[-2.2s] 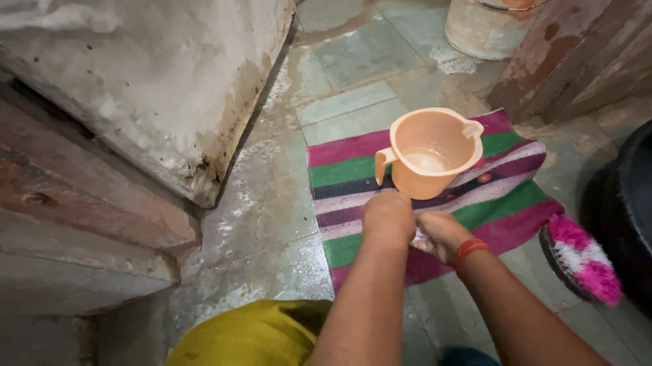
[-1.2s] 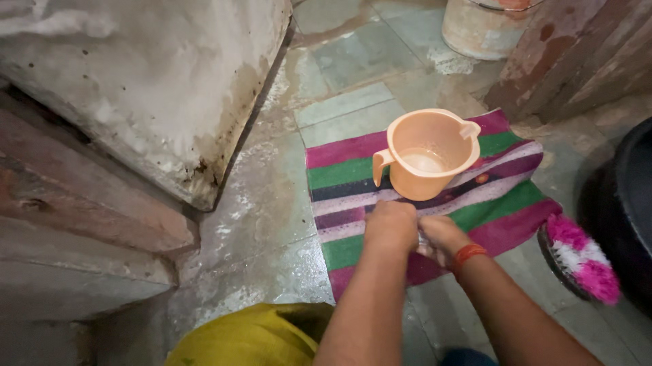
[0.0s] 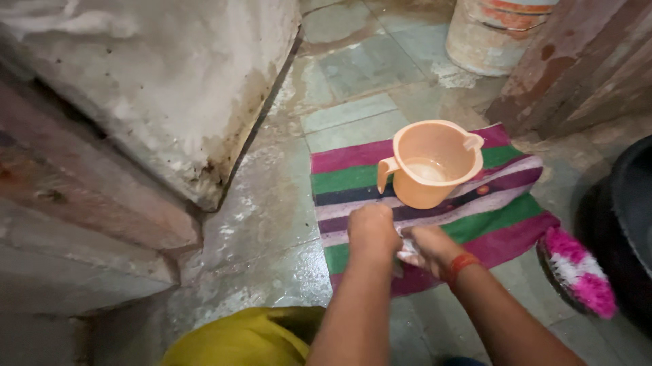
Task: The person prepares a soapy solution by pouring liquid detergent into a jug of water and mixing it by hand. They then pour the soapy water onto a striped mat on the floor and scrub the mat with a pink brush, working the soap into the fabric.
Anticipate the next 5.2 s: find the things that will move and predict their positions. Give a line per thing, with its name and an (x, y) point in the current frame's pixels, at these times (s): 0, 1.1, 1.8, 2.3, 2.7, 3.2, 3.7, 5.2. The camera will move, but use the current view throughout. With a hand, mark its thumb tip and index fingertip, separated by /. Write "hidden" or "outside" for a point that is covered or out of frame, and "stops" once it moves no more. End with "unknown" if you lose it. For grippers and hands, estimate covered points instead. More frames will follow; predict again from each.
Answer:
peach plastic jug: (434, 163) (434, 163) (443, 145) (457, 153) (467, 158) (471, 160) (433, 146) (424, 144)
left hand: (392, 242)/(384, 227) (342, 147)/(328, 137) (411, 155)/(405, 155) (427, 163)/(419, 161) (431, 159)/(427, 156) (437, 160)/(432, 159) (398, 151)/(391, 154) (386, 148)/(378, 151)
right hand: (404, 231)/(397, 233) (397, 163)/(388, 158) (430, 172)/(427, 172) (438, 188)/(440, 188) (431, 196)/(431, 197) (436, 197)/(436, 198) (478, 138)/(476, 132) (526, 218)/(537, 208)

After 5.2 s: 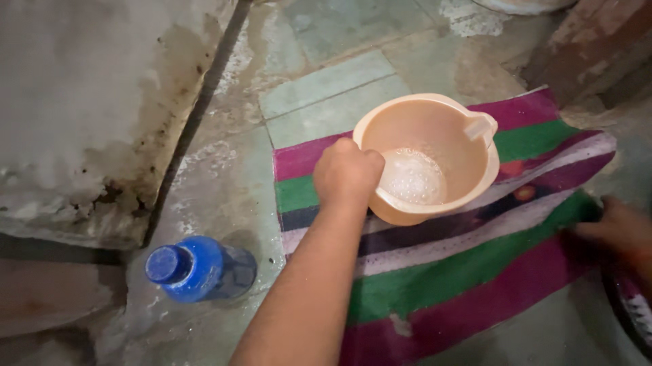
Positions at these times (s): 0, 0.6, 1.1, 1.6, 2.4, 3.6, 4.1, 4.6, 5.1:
peach plastic jug: (426, 159) (424, 158) (417, 158) (420, 157) (446, 181) (447, 192) (341, 158) (435, 161) (380, 135)
striped mat: (440, 230) (433, 233) (423, 237) (426, 234) (458, 247) stops
left hand: (367, 157)/(357, 158) (368, 158)/(356, 157) (367, 158)/(354, 162) (384, 152)/(371, 168) (421, 178)/(419, 174) (444, 156)/(437, 130) (339, 139)/(313, 123) (471, 92)/(419, 13) (385, 42)/(331, 42)
right hand: (564, 227)/(578, 210) (579, 258)/(598, 264) (613, 286)/(630, 298) (597, 274)/(621, 246) (398, 200)/(391, 192) (460, 168)/(442, 171) (451, 178)/(441, 181) (459, 182)/(446, 174) (509, 84)/(453, 163)

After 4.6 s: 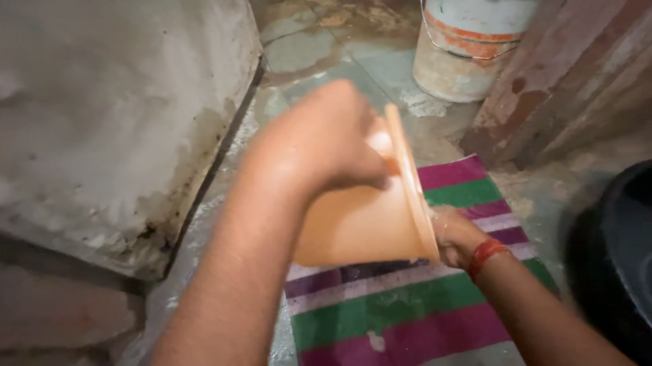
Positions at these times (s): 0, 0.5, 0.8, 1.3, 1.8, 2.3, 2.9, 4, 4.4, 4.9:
peach plastic jug: (367, 208) (346, 193) (356, 191) (499, 211) (504, 158) (412, 193) (370, 165) (412, 176) (522, 145) outside
left hand: (377, 181)/(357, 147) (346, 152)/(320, 148) (441, 169)/(425, 166) (357, 209)/(361, 215) (390, 154)/(417, 184) (445, 157)/(418, 160) (496, 216)/(494, 198) (399, 178)/(390, 178) (481, 197)/(461, 176) (644, 240)/(623, 203)
right hand: (406, 222)/(399, 217) (419, 165)/(394, 209) (417, 142)/(409, 171) (491, 164)/(539, 177) (560, 68)/(561, 106) (486, 161)/(470, 157) (421, 209)/(411, 201) (477, 174)/(467, 181) (592, 174)/(583, 171) outside

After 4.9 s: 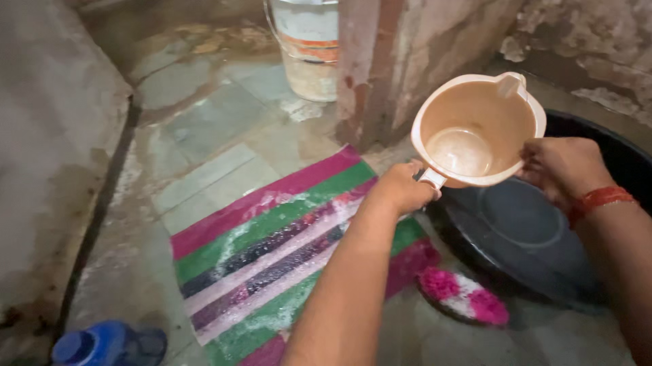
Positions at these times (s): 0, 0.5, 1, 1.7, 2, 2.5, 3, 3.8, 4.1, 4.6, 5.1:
peach plastic jug: (477, 132) (497, 213) (523, 229) (513, 217) (513, 217) (513, 217) (513, 217) hidden hidden hidden hidden
pink and white scrub brush: (461, 296) (461, 296) (461, 296) (449, 302) (447, 306) (436, 321) (359, 231) (290, 255) (260, 301) (320, 259) (283, 310)
left hand: (435, 195)/(424, 169) (473, 254)/(466, 231) (448, 281)/(440, 264) (442, 306)/(436, 297) (429, 302)/(427, 291) (426, 285)/(416, 289) (357, 214)/(353, 218) (266, 245)/(284, 268) (242, 290)/(254, 302) (237, 297)/(237, 301) (235, 287)/(239, 301)
right hand: (526, 147)/(523, 151) (541, 211)/(561, 208) (444, 261)/(440, 247) (454, 337)/(463, 285) (451, 331)/(471, 304) (453, 321)/(443, 331) (378, 231)/(362, 233) (287, 235)/(279, 237) (258, 326)/(275, 273) (311, 280)/(315, 249) (287, 336)/(283, 288)

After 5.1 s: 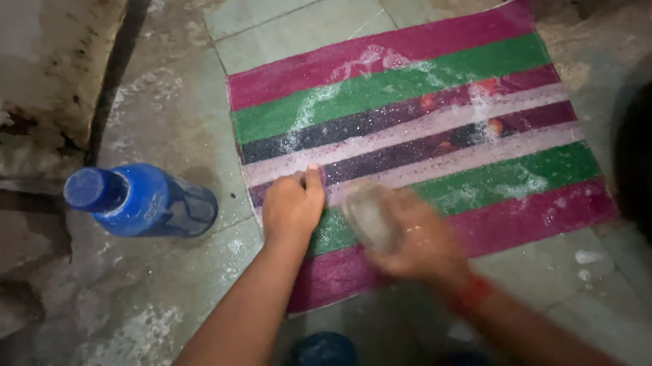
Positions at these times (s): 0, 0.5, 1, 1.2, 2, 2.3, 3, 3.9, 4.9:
pink and white scrub brush: (372, 218) (385, 199) (570, 164) (397, 184) (364, 167) (446, 130) (369, 129) (531, 153) (485, 181)
left hand: (313, 168)/(310, 185) (319, 162)/(310, 191) (321, 167)/(317, 184) (315, 159)/(314, 190) (317, 161)/(318, 178) (309, 168)/(309, 175) (302, 157)/(302, 172) (295, 168)/(289, 175) (300, 166)/(292, 177)
right hand: (372, 253)/(379, 189) (382, 237)/(397, 198) (539, 170)/(584, 137) (392, 221)/(405, 179) (353, 205)/(381, 143) (432, 157)/(459, 132) (361, 165)/(387, 111) (500, 174)/(535, 131) (466, 214)/(498, 170)

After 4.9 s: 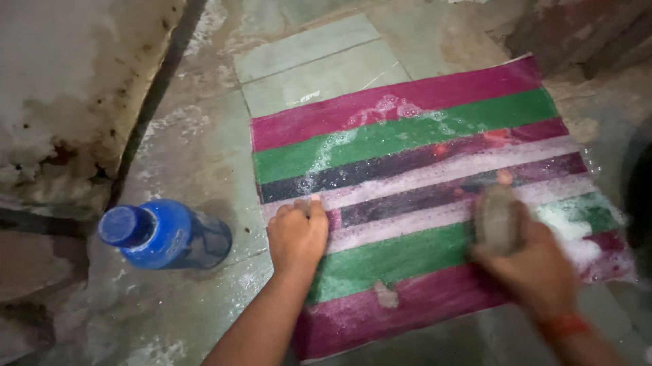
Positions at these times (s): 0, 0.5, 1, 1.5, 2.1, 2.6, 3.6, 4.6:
pink and white scrub brush: (496, 221) (551, 168) (601, 199) (592, 200) (586, 244) (352, 180) (560, 162) (451, 204)
left hand: (316, 199)/(306, 208) (331, 216)/(309, 198) (391, 245)/(387, 204) (399, 262)/(395, 214) (386, 256)/(382, 216) (355, 225)/(323, 182) (363, 229)/(328, 186) (454, 182)/(442, 191)
right hand: (478, 253)/(509, 210) (523, 183)/(561, 154) (574, 187)/(596, 182) (576, 190)/(585, 193) (563, 239)/(606, 217) (357, 218)/(370, 151) (530, 154)/(570, 140) (482, 182)/(451, 180)

